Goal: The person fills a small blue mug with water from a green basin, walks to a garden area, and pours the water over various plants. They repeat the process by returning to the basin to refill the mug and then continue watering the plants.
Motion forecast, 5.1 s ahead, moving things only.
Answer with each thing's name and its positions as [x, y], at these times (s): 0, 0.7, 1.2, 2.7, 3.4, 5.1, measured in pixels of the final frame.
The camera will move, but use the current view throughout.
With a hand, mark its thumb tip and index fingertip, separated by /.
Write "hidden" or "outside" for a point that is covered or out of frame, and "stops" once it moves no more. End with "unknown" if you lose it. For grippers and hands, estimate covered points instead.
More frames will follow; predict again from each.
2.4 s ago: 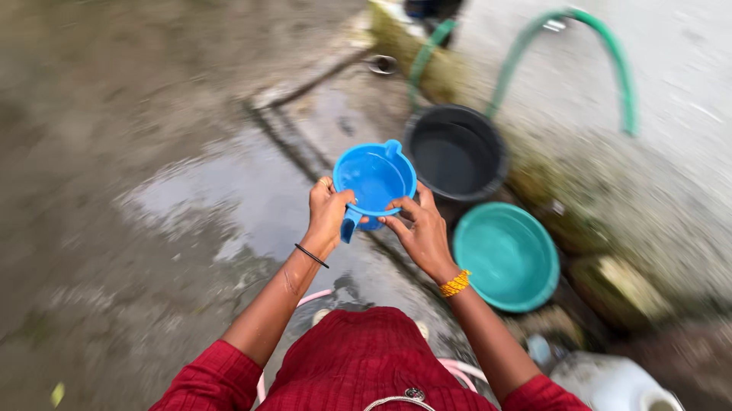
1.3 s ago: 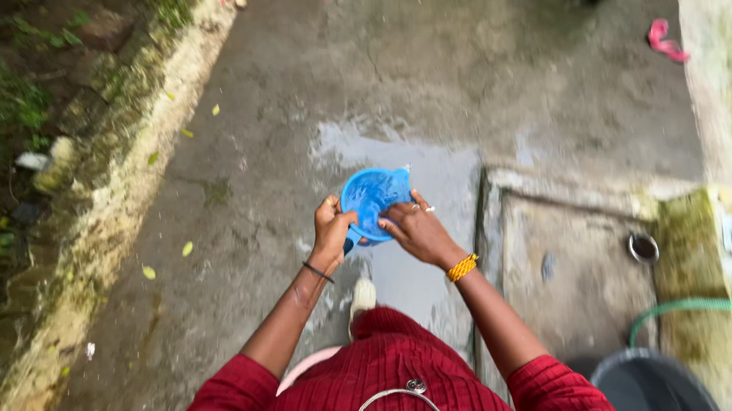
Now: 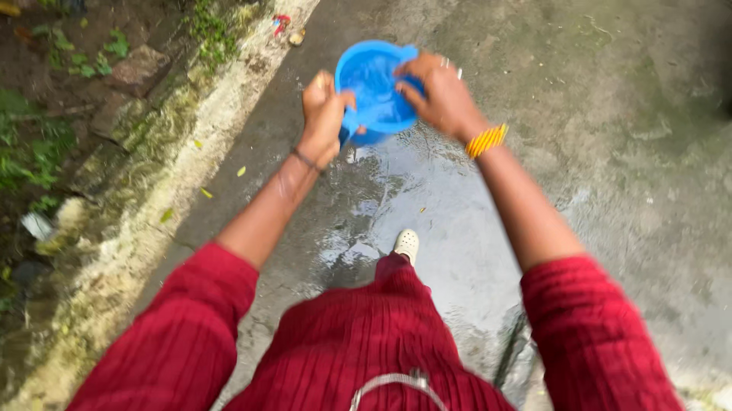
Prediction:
blue plastic mug: [376, 91] outside outside outside outside outside
left hand: [352, 99]/[335, 96] outside outside outside outside outside
right hand: [398, 90]/[397, 78] outside outside outside outside unknown

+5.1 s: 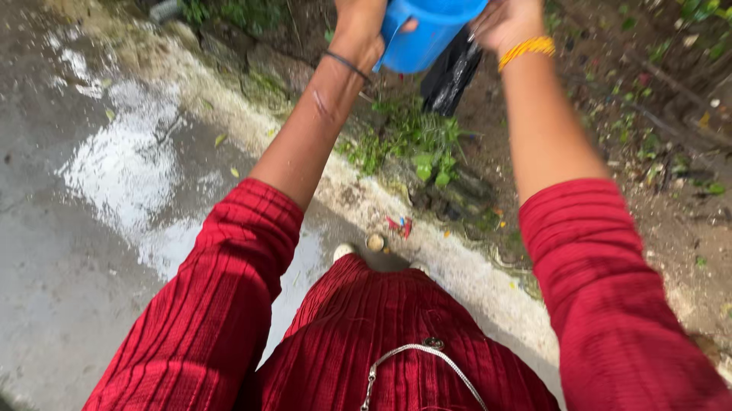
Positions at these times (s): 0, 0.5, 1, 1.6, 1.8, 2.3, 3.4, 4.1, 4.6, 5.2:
blue plastic mug: [426, 25] [390, 37] outside [403, 43] [387, 59] [386, 51] [438, 71] [445, 48] [463, 60] [341, 20]
left hand: outside [371, 14]/[355, 15] outside [374, 36]/[358, 39] [362, 48]/[346, 54] [375, 33]/[356, 33] [431, 52]/[410, 53] [422, 27]/[411, 37] [439, 38]/[426, 47] [321, 11]/[305, 14]

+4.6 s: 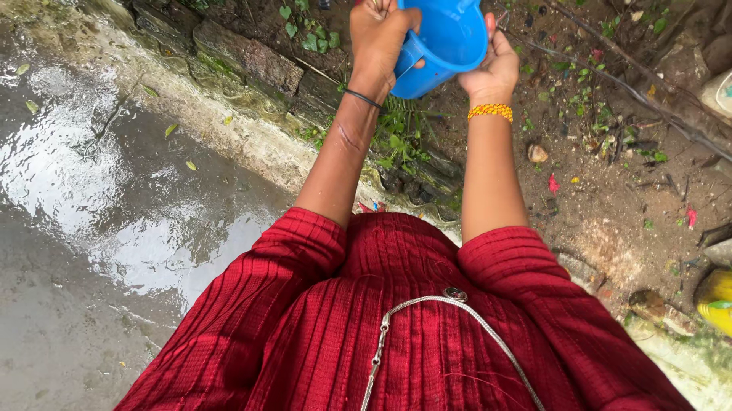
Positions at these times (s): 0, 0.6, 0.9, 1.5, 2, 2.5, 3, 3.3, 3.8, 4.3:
blue plastic mug: [441, 42] outside outside outside outside outside outside outside outside outside
left hand: [414, 18]/[401, 28] outside outside outside outside outside outside outside outside outside
right hand: [498, 34]/[490, 16] outside outside outside outside outside outside outside outside outside

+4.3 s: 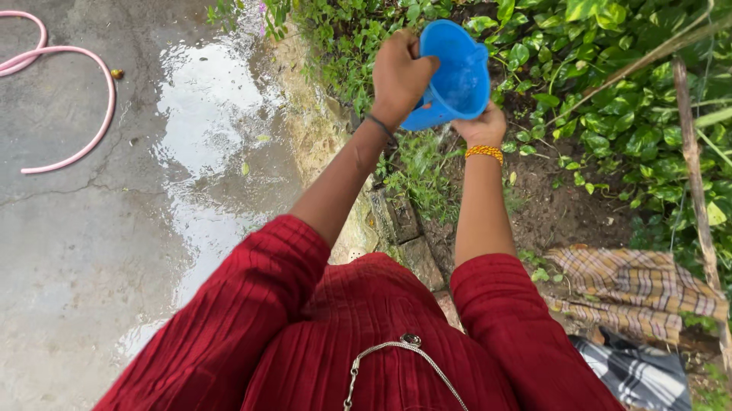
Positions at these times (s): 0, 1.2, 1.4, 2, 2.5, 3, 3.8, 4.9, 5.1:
blue plastic mug: [450, 78] [402, 91] [403, 96] [400, 103] [405, 106] [409, 109] [404, 133] [408, 132] [413, 140]
left hand: [431, 61]/[410, 62] [401, 84]/[380, 88] [386, 87]/[371, 88] [400, 93]/[383, 94] [384, 100]/[372, 100] [376, 107]/[368, 108] [380, 130]/[374, 137] [382, 136]/[380, 135] [387, 141]/[385, 142]
right hand: [479, 100]/[468, 84] [436, 88]/[436, 79] [482, 65]/[476, 60] [423, 75]/[420, 73] [477, 55]/[470, 69] [435, 104]/[437, 98] [390, 124]/[386, 124] [400, 124]/[393, 123] [414, 130]/[412, 131]

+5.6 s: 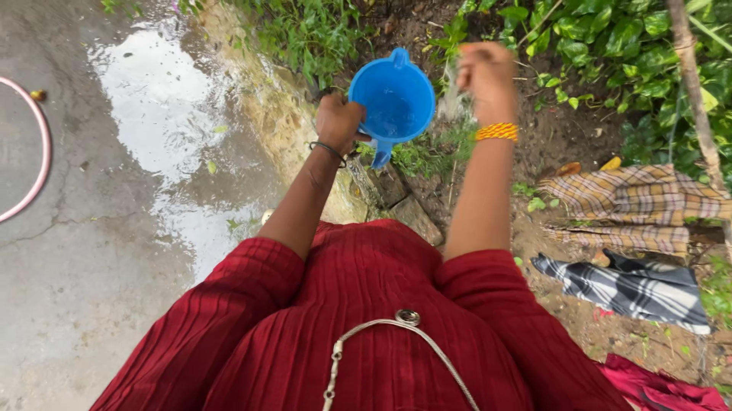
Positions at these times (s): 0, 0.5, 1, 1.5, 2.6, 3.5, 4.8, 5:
blue plastic mug: [391, 103] [413, 90] [459, 51] [490, 55] [491, 57] [503, 66] [493, 69] [479, 51]
left hand: [360, 107]/[358, 109] [383, 102]/[384, 103] [409, 64]/[415, 65] [418, 43]/[425, 47] [409, 48]/[413, 51] [404, 29]/[408, 26] [404, 49]/[410, 51] [409, 58]/[415, 59]
right hand: [470, 50]/[462, 51] [441, 83]/[459, 66] [486, 38]/[490, 6] [534, 50]/[540, 16] [531, 43]/[537, 16] [547, 58]/[552, 34] [532, 56]/[539, 34] [517, 37]/[525, 7]

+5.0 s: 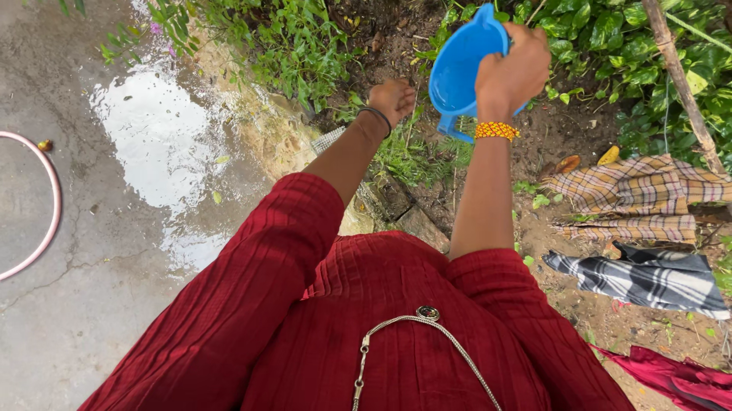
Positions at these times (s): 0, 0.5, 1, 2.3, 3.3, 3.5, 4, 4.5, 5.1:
blue plastic mug: [469, 73] [486, 85] [442, 64] [498, 78] [488, 82] [490, 94] [438, 70] [495, 103] [466, 78]
left hand: [402, 81]/[408, 81] [402, 81]/[410, 81] [398, 73]/[408, 73] [403, 47]/[408, 45] [382, 65]/[388, 63] [377, 70]/[383, 69] [381, 77]/[389, 74] [378, 79]/[385, 79] [389, 82]/[398, 84]
right hand: [504, 57]/[508, 30] [525, 72]/[526, 48] [482, 51]/[481, 23] [534, 70]/[540, 47] [524, 70]/[527, 48] [522, 76]/[527, 58] [474, 56]/[476, 33] [528, 86]/[536, 72] [510, 69]/[509, 49]

